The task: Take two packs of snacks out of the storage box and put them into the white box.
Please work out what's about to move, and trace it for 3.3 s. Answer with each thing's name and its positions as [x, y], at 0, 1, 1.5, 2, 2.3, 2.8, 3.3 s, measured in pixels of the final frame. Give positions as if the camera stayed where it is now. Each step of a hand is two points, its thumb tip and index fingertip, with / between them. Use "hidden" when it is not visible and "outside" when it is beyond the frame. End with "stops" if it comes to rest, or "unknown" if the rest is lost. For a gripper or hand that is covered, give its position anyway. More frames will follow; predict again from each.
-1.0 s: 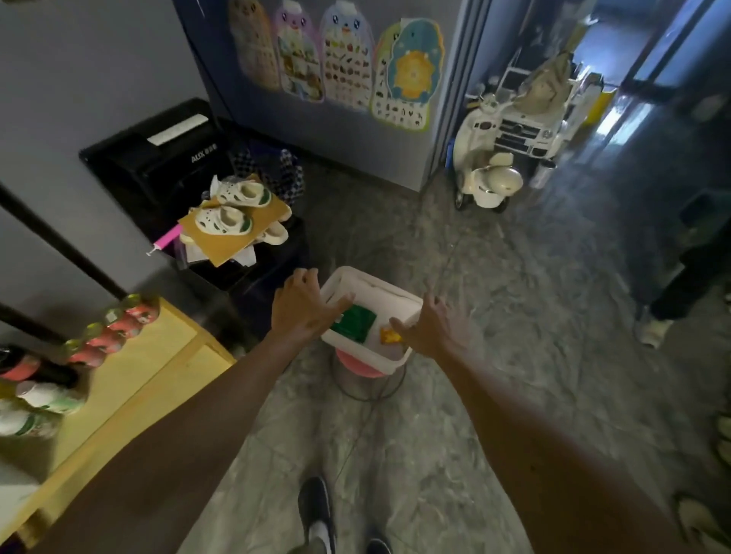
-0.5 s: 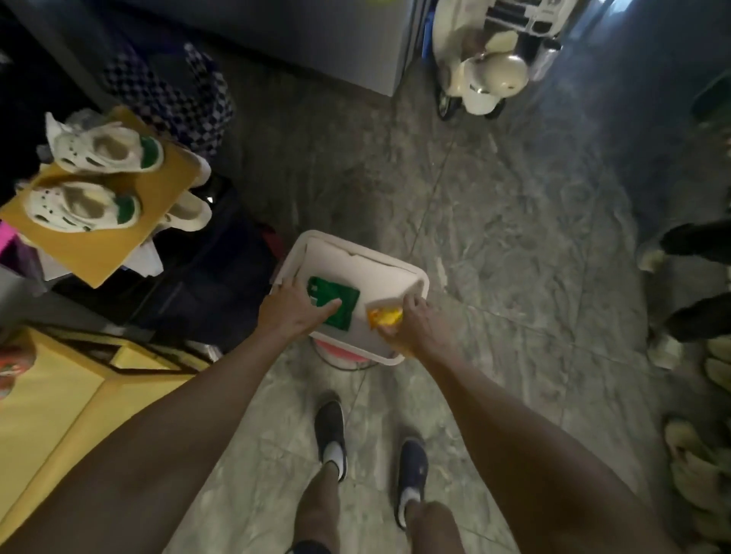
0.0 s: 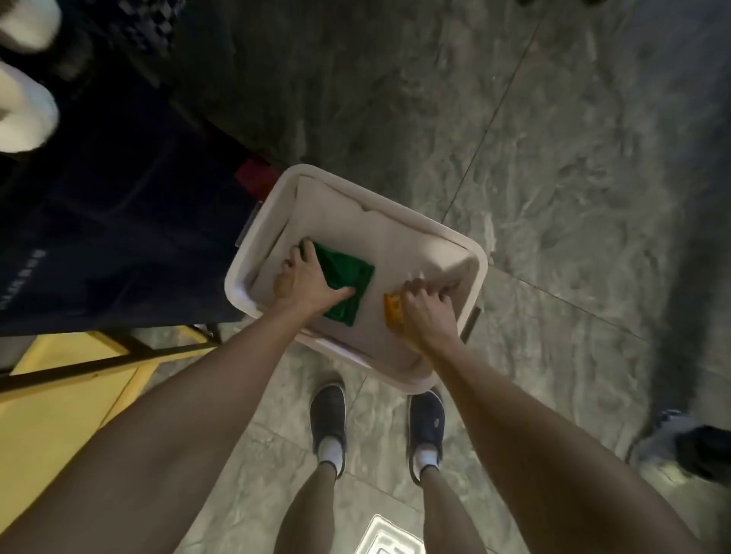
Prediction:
green foil snack pack: [339, 281] outside hidden hidden hidden hidden hidden
small orange snack pack: [396, 311] outside hidden hidden hidden hidden hidden
left hand: [357, 290]/[305, 234] outside unknown
right hand: [395, 320]/[410, 290] outside unknown

